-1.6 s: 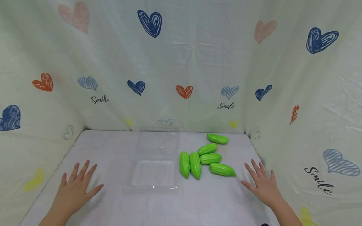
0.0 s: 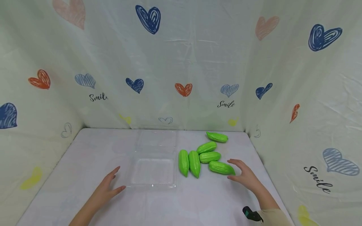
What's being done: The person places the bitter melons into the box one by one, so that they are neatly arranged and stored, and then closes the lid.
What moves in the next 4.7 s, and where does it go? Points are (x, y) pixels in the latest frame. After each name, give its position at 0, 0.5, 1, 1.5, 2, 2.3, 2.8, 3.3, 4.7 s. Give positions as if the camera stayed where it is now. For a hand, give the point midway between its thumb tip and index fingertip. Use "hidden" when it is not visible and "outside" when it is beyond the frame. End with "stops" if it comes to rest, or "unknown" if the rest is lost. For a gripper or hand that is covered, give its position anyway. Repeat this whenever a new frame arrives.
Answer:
green bitter melon: (222, 168) (222, 168) (221, 167) (221, 168) (216, 167) (208, 167) (193, 166) (175, 168) (141, 166)
right hand: (227, 170) (222, 171) (219, 170) (219, 169) (215, 166) (207, 165) (192, 163) (172, 165) (139, 164)

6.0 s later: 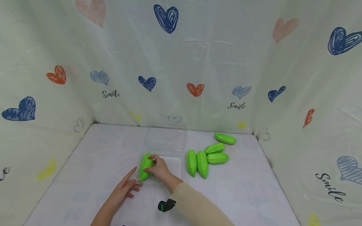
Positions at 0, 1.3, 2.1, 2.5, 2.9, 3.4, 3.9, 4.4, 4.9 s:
green bitter melon: (202, 164) (202, 164) (203, 165) (204, 165) (204, 165) (204, 164) (201, 158) (191, 153) (176, 157)
right hand: (143, 166) (172, 159) (196, 158) (200, 161) (200, 163) (200, 163) (198, 156) (188, 151) (173, 156)

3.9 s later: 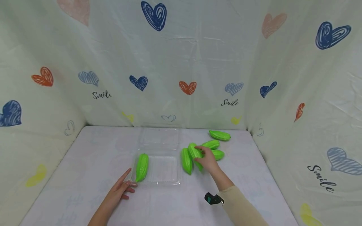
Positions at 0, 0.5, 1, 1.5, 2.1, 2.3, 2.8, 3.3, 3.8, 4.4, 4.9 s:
green bitter melon: (196, 156) (185, 151) (170, 156) (160, 163) (156, 165) stops
right hand: (193, 154) (183, 150) (168, 155) (156, 161) (151, 163) (150, 163) (151, 164) (151, 165) (154, 165) (170, 160) (184, 156)

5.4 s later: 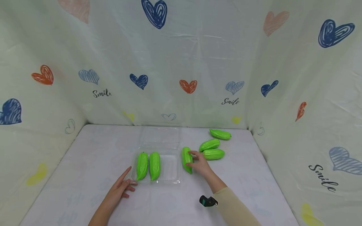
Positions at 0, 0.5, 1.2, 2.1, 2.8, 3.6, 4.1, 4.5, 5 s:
green bitter melon: (187, 160) (187, 160) (188, 160) (189, 157) (179, 157) (169, 160) (166, 163) (166, 164) (164, 165)
right hand: (185, 160) (182, 160) (183, 160) (185, 158) (175, 158) (164, 161) (160, 165) (160, 166) (160, 168)

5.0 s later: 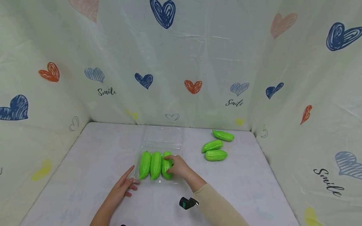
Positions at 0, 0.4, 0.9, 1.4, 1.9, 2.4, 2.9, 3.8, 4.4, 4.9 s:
right hand: (162, 168) (162, 168) (162, 168) (165, 162) (180, 155) (195, 153) (207, 153) (213, 157) stops

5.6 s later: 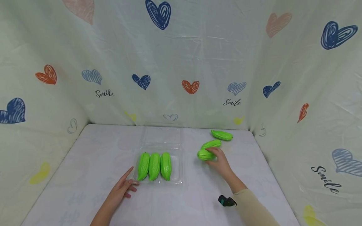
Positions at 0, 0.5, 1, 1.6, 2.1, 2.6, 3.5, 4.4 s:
green bitter melon: (206, 154) (196, 157) (186, 156) (179, 158) (177, 162) (175, 162) (173, 165) (173, 165)
right hand: (205, 157) (193, 159) (184, 158) (177, 156) (175, 156) (172, 154) (170, 158) (170, 161)

